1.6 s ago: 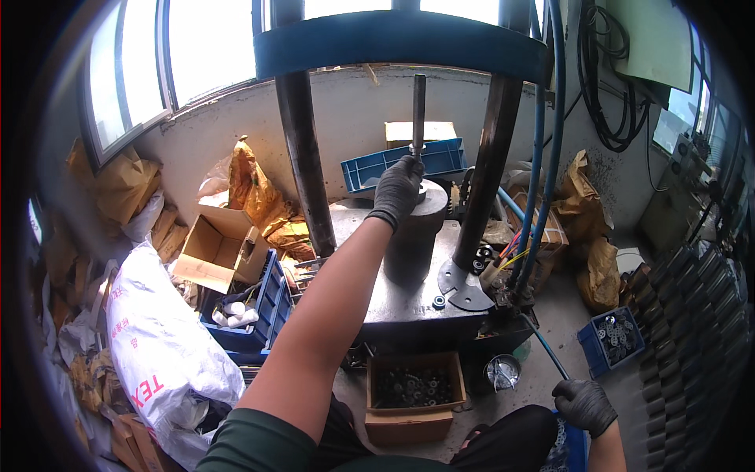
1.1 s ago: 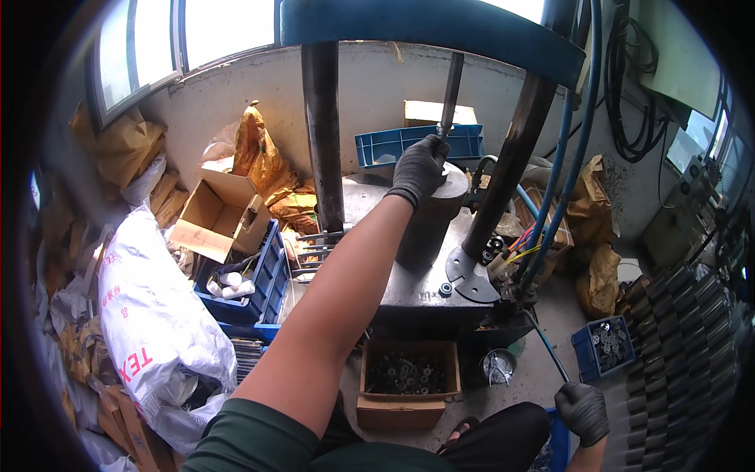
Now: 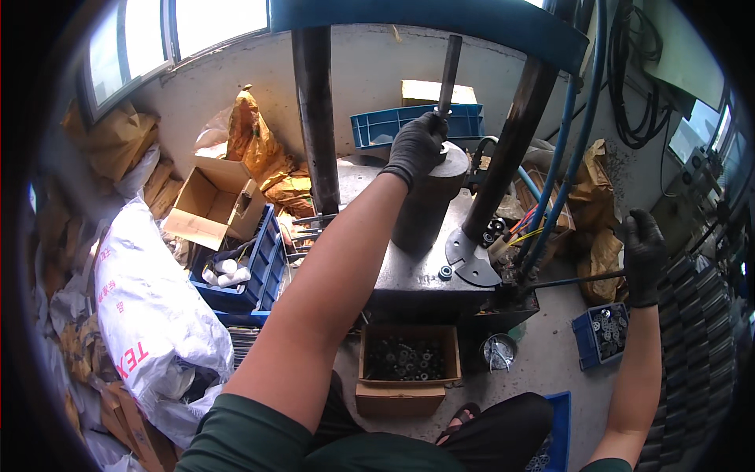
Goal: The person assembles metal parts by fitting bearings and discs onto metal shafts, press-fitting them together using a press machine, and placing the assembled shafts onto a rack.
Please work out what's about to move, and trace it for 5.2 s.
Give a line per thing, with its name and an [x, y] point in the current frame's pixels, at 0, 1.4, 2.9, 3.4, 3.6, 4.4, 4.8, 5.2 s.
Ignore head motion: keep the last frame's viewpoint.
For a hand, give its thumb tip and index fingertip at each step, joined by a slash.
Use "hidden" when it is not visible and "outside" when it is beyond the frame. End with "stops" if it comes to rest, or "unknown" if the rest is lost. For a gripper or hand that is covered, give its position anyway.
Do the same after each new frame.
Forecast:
metal shaft with disc: [439, 132] [432, 140] [433, 140] [426, 136] [438, 150] [416, 334] [416, 343] [396, 324]
dark metal pressing tube: [449, 73] [443, 76] [440, 77] [438, 78] [477, 140] [406, 276] stops
press control lever: [580, 278] [548, 336] [576, 286] [571, 265] [579, 272] [574, 319] stops
left hand: [445, 128]/[443, 125] [446, 119]/[434, 116] [443, 122]/[438, 119] [444, 123]/[439, 116] [458, 163]/[459, 143] [413, 304]/[423, 314] [418, 317]/[425, 327] [401, 327]/[404, 317]
right hand: [631, 227]/[634, 212] [560, 393]/[558, 389] [628, 237]/[629, 227] [616, 194]/[617, 193] [615, 200]/[615, 198] [503, 358]/[505, 342] [477, 358]/[477, 349] [460, 360]/[458, 354]

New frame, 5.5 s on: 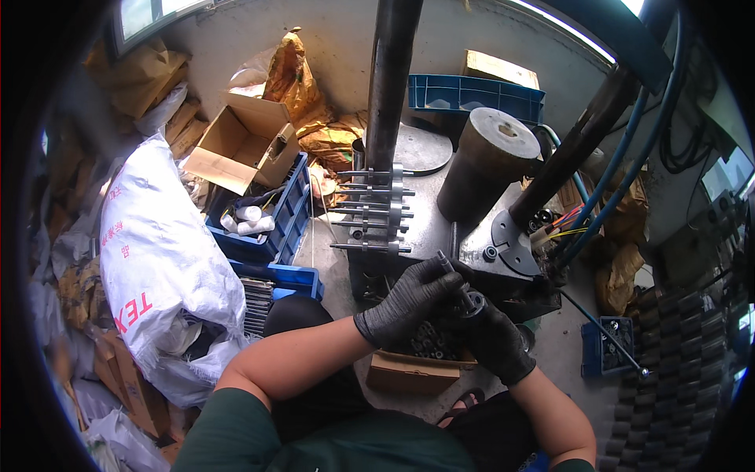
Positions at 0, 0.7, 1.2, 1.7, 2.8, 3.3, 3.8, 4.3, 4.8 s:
metal shaft with disc: [459, 284] [458, 277] [379, 239] [373, 237] stops
left hand: [463, 284]/[467, 273] [463, 294]/[466, 268] [363, 221]/[366, 227] [352, 229]/[359, 231] [277, 339]/[272, 336] [282, 342]/[275, 337] [257, 329]/[252, 326] [268, 313]/[267, 304] [352, 210]/[363, 181]
right hand: [485, 310]/[461, 293] [486, 300]/[458, 308] [477, 316]/[463, 317] [476, 337]/[474, 326] [513, 349]/[509, 339] [510, 355]/[509, 347] [502, 358]/[505, 345] [493, 364]/[495, 347] [488, 362]/[489, 346]

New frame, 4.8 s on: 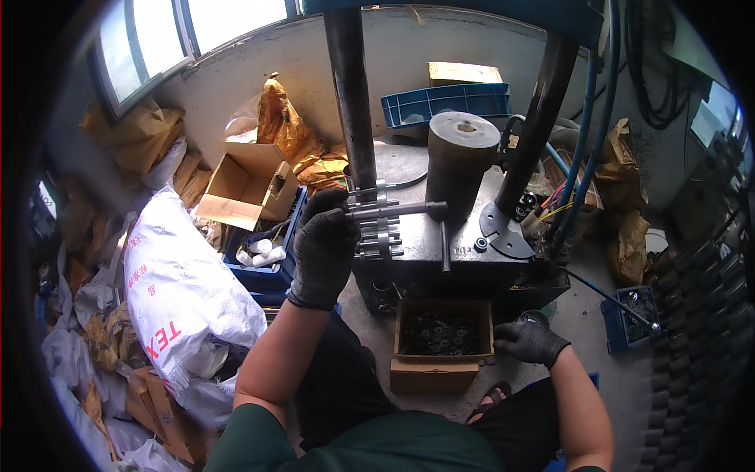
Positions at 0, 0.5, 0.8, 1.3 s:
bare metal shaft: [395, 210] [429, 213] [431, 218] [448, 234]
left hand: [335, 219]/[341, 194] [443, 251]/[452, 218] [445, 246]/[452, 222] [459, 257]/[466, 245]
right hand: [496, 346]/[497, 331] [472, 354]/[475, 345] [443, 347]/[437, 333] [438, 329]/[436, 306]

